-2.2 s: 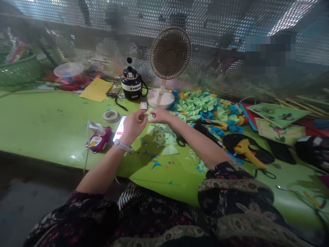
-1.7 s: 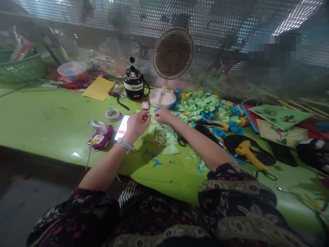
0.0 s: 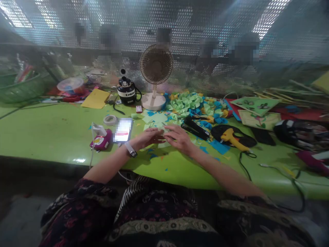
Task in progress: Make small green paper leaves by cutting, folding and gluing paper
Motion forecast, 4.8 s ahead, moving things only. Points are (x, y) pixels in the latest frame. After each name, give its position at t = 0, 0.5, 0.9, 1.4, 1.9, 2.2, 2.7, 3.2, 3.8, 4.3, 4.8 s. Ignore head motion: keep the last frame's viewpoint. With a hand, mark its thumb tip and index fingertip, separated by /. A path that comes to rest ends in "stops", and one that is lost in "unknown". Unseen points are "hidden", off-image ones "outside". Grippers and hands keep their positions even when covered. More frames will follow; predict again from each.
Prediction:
left hand: (163, 131)/(162, 133) (167, 137)/(167, 138) (167, 136)/(167, 139) (167, 136)/(167, 139) (168, 136)/(166, 139) (168, 134)/(163, 139) (166, 132)/(161, 137) (162, 128)/(159, 132) (164, 130)/(160, 133) (166, 134)/(161, 137) (167, 136)/(164, 139)
right hand: (165, 137)/(162, 137) (168, 134)/(168, 134) (168, 134)/(170, 134) (168, 134)/(170, 134) (169, 134)/(170, 136) (169, 133)/(171, 136) (166, 136)/(168, 139) (165, 136)/(167, 140) (168, 139)/(167, 135) (168, 139)/(163, 138) (167, 135)/(168, 135)

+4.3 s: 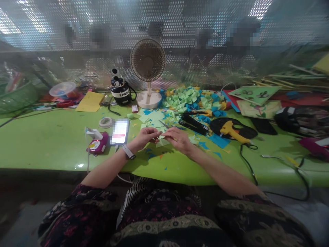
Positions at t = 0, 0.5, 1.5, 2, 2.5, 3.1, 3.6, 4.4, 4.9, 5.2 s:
small light green paper piece: (161, 136) (164, 134) (163, 135) (164, 135) (163, 137) (160, 132) (160, 131) (156, 126) stops
black-handled scissors: (168, 127) (168, 127) (168, 127) (168, 127) (168, 127) (168, 127) (172, 130) (165, 131) (162, 134) (162, 134)
left hand: (163, 133)/(158, 136) (164, 135)/(161, 138) (162, 136)/(162, 140) (163, 136)/(161, 141) (165, 138)/(161, 141) (162, 132)/(159, 135) (160, 129)/(158, 131) (156, 123)/(153, 127) stops
right hand: (165, 137)/(160, 137) (164, 133)/(165, 134) (164, 135)/(165, 136) (166, 131)/(168, 134) (164, 134)/(168, 140) (174, 128)/(176, 131) (176, 137)/(179, 134) (164, 139)/(171, 136) (161, 142)/(169, 139) (161, 143)/(169, 139)

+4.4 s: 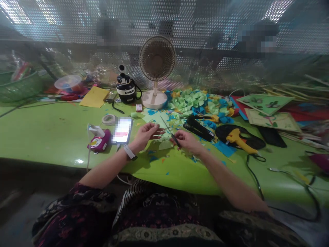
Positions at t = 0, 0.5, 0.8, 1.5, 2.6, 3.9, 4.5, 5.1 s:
right hand: (168, 142)/(175, 140) (165, 145)/(173, 142) (164, 146)/(172, 143) (165, 143)/(172, 143) (165, 143)/(173, 144) (165, 143)/(172, 145) (168, 137)/(175, 141) (176, 135)/(181, 135)

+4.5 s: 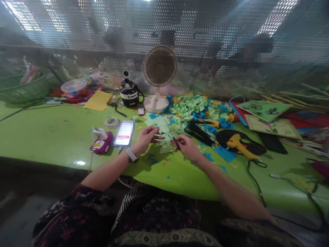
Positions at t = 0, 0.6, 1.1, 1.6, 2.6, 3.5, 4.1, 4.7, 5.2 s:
small light green paper piece: (161, 130) (163, 132) (166, 135) (168, 140) stops
left hand: (161, 128)/(158, 131) (161, 131)/(160, 130) (164, 136)/(163, 131) (168, 140)/(167, 135) (166, 143)/(161, 139) (167, 139)/(168, 135) (168, 143)/(168, 136) (168, 143)/(168, 136) (168, 143)/(163, 142)
right hand: (170, 141)/(176, 144) (177, 139)/(182, 139) (178, 139)/(179, 139) (168, 142)/(169, 143) (172, 141)/(173, 142) (172, 141)/(172, 143) (171, 142)/(172, 144) (171, 141)/(172, 138) (171, 141)/(173, 137)

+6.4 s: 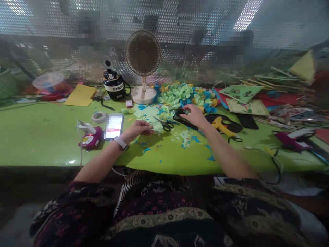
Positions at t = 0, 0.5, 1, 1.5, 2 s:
small light green paper piece: (156, 128) (153, 127) (151, 128) (154, 143) (158, 147)
black stapler: (187, 119) (185, 117) (170, 144) (169, 144) (172, 147)
left hand: (155, 128)/(151, 128) (153, 126)/(149, 126) (151, 128)/(147, 127) (155, 144)/(152, 144) (157, 146)/(153, 146)
right hand: (180, 116)/(182, 111) (182, 120)/(183, 115) (169, 147)/(166, 143) (169, 148)/(164, 142) (158, 135)/(159, 134)

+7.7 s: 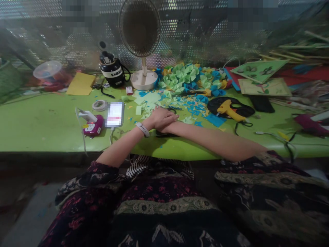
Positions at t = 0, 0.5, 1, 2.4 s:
black stapler: (170, 132) (170, 132) (171, 131) (188, 103)
left hand: (178, 116)/(171, 123) (177, 117)/(171, 123) (165, 107)/(168, 102) (159, 117)/(154, 117)

